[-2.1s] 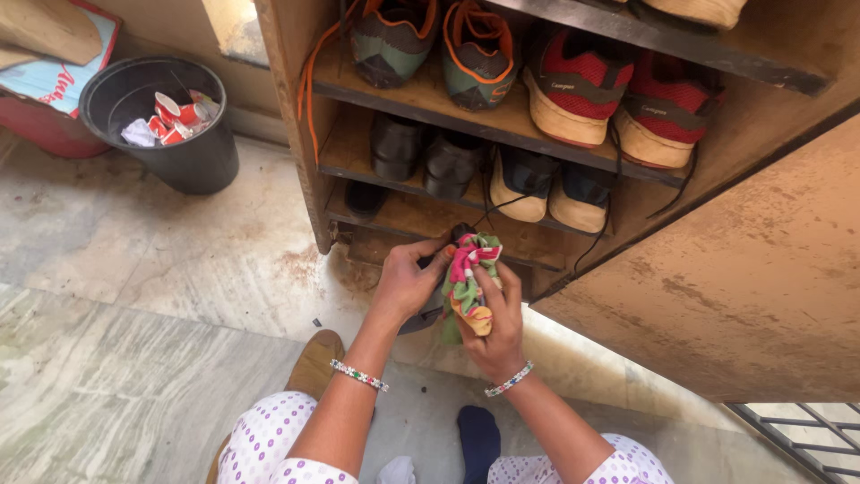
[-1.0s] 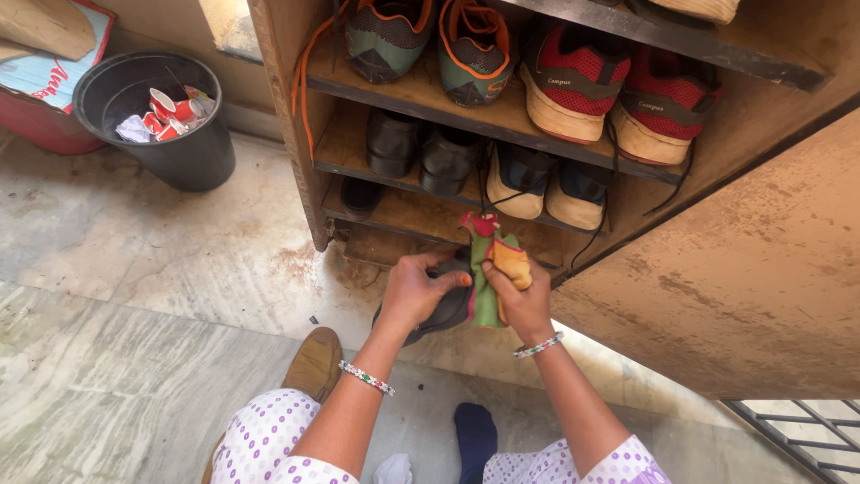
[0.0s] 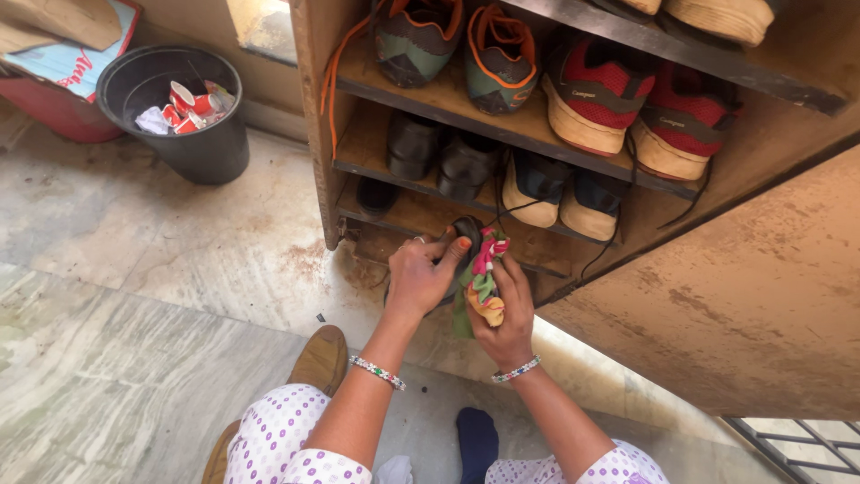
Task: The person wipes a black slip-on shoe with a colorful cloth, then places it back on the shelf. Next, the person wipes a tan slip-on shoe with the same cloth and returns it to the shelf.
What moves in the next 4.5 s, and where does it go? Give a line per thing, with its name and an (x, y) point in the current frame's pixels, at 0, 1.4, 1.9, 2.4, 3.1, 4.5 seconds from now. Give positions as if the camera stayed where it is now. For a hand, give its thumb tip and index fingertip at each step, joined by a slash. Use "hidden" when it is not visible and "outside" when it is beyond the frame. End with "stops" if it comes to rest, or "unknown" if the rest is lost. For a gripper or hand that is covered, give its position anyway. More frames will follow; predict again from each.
black slip-on shoe: (446, 266) (464, 262) (459, 271) (468, 272) (457, 267) (426, 286)
colorful cloth: (482, 278) (526, 270) (507, 284) (499, 286) (502, 283) (505, 284)
left hand: (471, 243)/(455, 242) (468, 286)/(460, 236) (459, 296)/(476, 256) (465, 302)/(490, 256) (455, 290)/(477, 252) (445, 225)/(412, 212)
right hand: (468, 298)/(492, 260) (521, 265)/(523, 255) (501, 284)/(500, 273) (496, 287)/(493, 276) (497, 290)/(497, 273) (502, 288)/(505, 270)

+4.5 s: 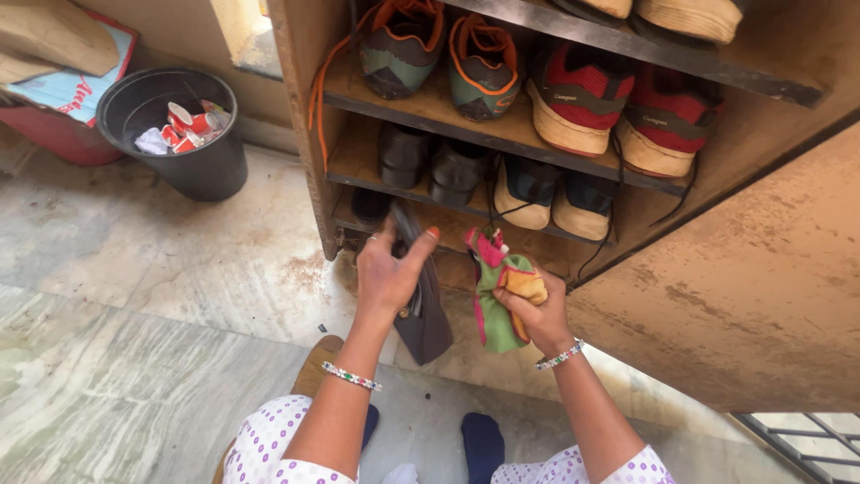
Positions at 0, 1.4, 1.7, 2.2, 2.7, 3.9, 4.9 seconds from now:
black slip-on shoe: (419, 293) (391, 269) (403, 274) (434, 291) (413, 268) (430, 271) (433, 269)
colorful cloth: (500, 288) (469, 300) (464, 307) (482, 322) (468, 312) (477, 296) (467, 301)
left hand: (435, 232)/(404, 220) (336, 205)/(359, 220) (363, 208)/(379, 236) (439, 257)/(406, 255) (421, 256)/(420, 240) (409, 247)/(426, 233) (417, 247)/(434, 237)
right hand: (497, 292)/(500, 274) (451, 334)/(464, 289) (454, 341)/(464, 292) (468, 313)/(479, 302) (463, 335)/(473, 298) (475, 311)/(480, 276) (465, 317)/(463, 281)

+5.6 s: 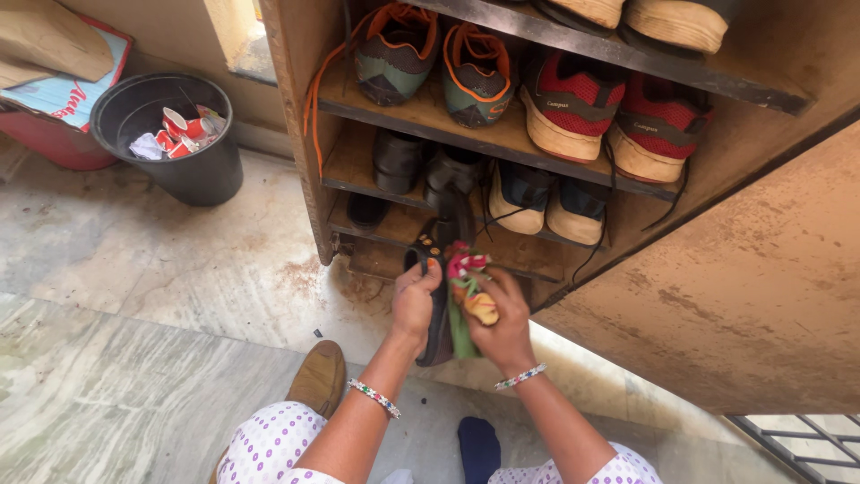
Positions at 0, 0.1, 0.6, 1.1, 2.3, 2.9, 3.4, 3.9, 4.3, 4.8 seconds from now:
black slip-on shoe: (441, 276) (447, 282) (441, 279) (443, 284) (457, 285) (445, 286) (456, 289) (444, 272) (427, 281) (433, 288)
colorful cloth: (469, 289) (479, 285) (468, 292) (469, 280) (525, 266) (482, 290) (520, 279) (513, 289) (466, 299) (496, 290)
left hand: (434, 257)/(455, 257) (441, 262)/(461, 257) (440, 259)/(459, 263) (440, 263)/(454, 272) (438, 312)/(461, 276) (430, 299)/(444, 272) (436, 292)/(456, 275) (449, 277)/(449, 288) (423, 253)/(425, 277) (437, 260)/(431, 282)
right hand: (465, 306)/(471, 272) (475, 296)/(485, 265) (464, 315)/(471, 278) (467, 298)/(472, 264) (514, 268)/(528, 256) (476, 313)/(482, 280) (507, 285)/(524, 261) (499, 296)/(511, 276) (462, 329)/(463, 299) (486, 310)/(497, 279)

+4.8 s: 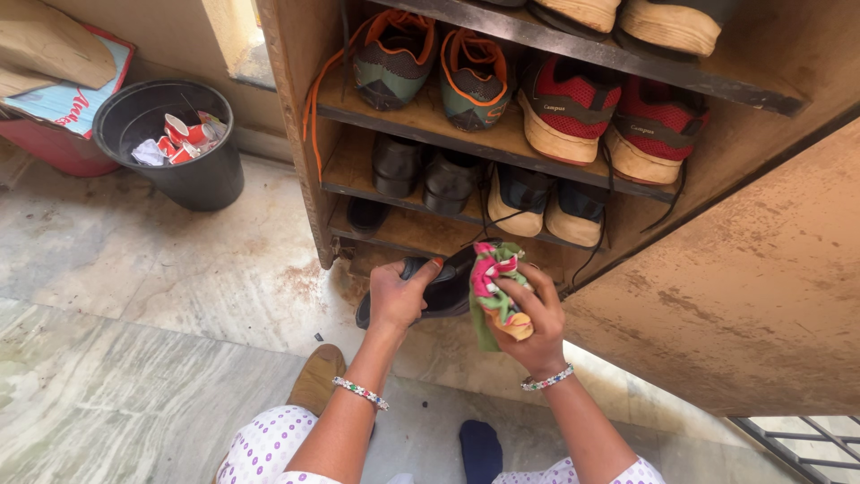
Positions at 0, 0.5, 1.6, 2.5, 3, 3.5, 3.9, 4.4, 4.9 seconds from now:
black slip-on shoe: (435, 288) (439, 284) (438, 279) (423, 269) (428, 281) (426, 282) (418, 278) (422, 280) (436, 298)
colorful cloth: (497, 289) (528, 285) (497, 286) (472, 328) (490, 326) (502, 327) (466, 332) (478, 340) (486, 334)
left hand: (439, 260)/(433, 281) (437, 258)/(434, 274) (436, 257)/(432, 273) (407, 256)/(407, 265) (423, 274)/(423, 277) (422, 274)/(423, 278) (409, 270)/(408, 273) (414, 280)/(415, 286) (429, 299)/(430, 296)
right hand: (487, 310)/(499, 279) (517, 285)/(529, 270) (487, 311)/(500, 279) (471, 351)/(471, 319) (493, 337)/(486, 309) (500, 342)/(493, 315) (464, 363)/(465, 324) (474, 362)/(476, 324) (484, 345)/(483, 320)

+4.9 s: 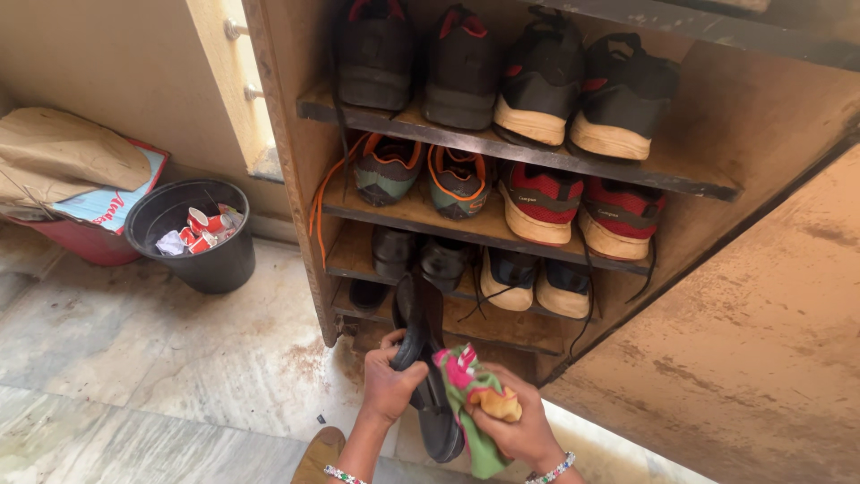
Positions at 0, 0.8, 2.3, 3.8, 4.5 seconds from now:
black slip-on shoe: (429, 366) (426, 359) (435, 372) (412, 396) (426, 398)
colorful cloth: (476, 401) (470, 405) (475, 403) (458, 377) (469, 355)
left hand: (422, 366)/(424, 364) (420, 366)/(420, 372) (428, 373)/(432, 374) (424, 360)/(405, 366) (439, 362)/(424, 387)
right hand: (474, 412)/(472, 386) (469, 428)/(467, 391) (470, 418)/(472, 395) (457, 392)/(464, 359) (470, 376)/(472, 342)

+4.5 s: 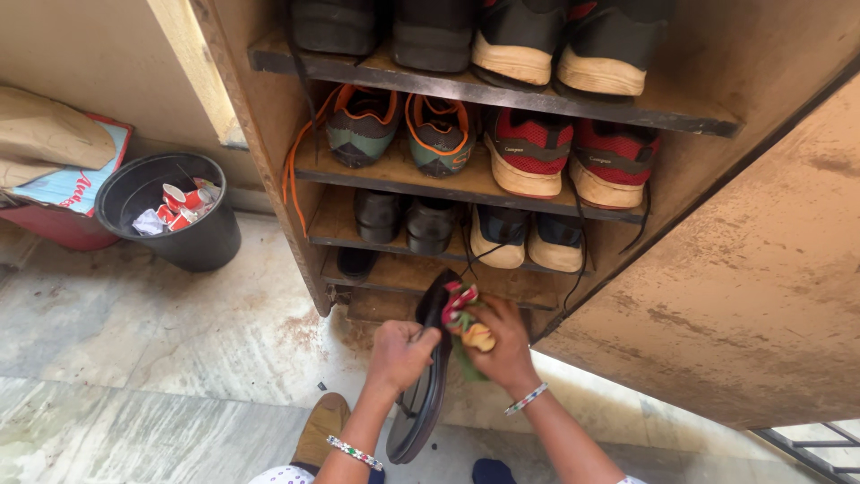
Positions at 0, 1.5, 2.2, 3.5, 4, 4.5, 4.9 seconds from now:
black slip-on shoe: (425, 367) (425, 371) (428, 369) (428, 370) (431, 380) (436, 381) (423, 364)
colorful cloth: (466, 321) (471, 319) (495, 309) (473, 321) (518, 327) (529, 332) (538, 304)
left hand: (435, 330)/(421, 357) (445, 338)/(420, 355) (439, 337)/(422, 358) (444, 334)/(416, 352) (447, 358)/(423, 368) (447, 366)/(416, 368) (453, 373)/(429, 368)
right hand: (468, 341)/(468, 307) (470, 337)/(473, 297) (489, 312)/(497, 296) (473, 337)/(474, 301) (509, 320)/(509, 307) (518, 320)/(517, 310) (537, 295)/(546, 281)

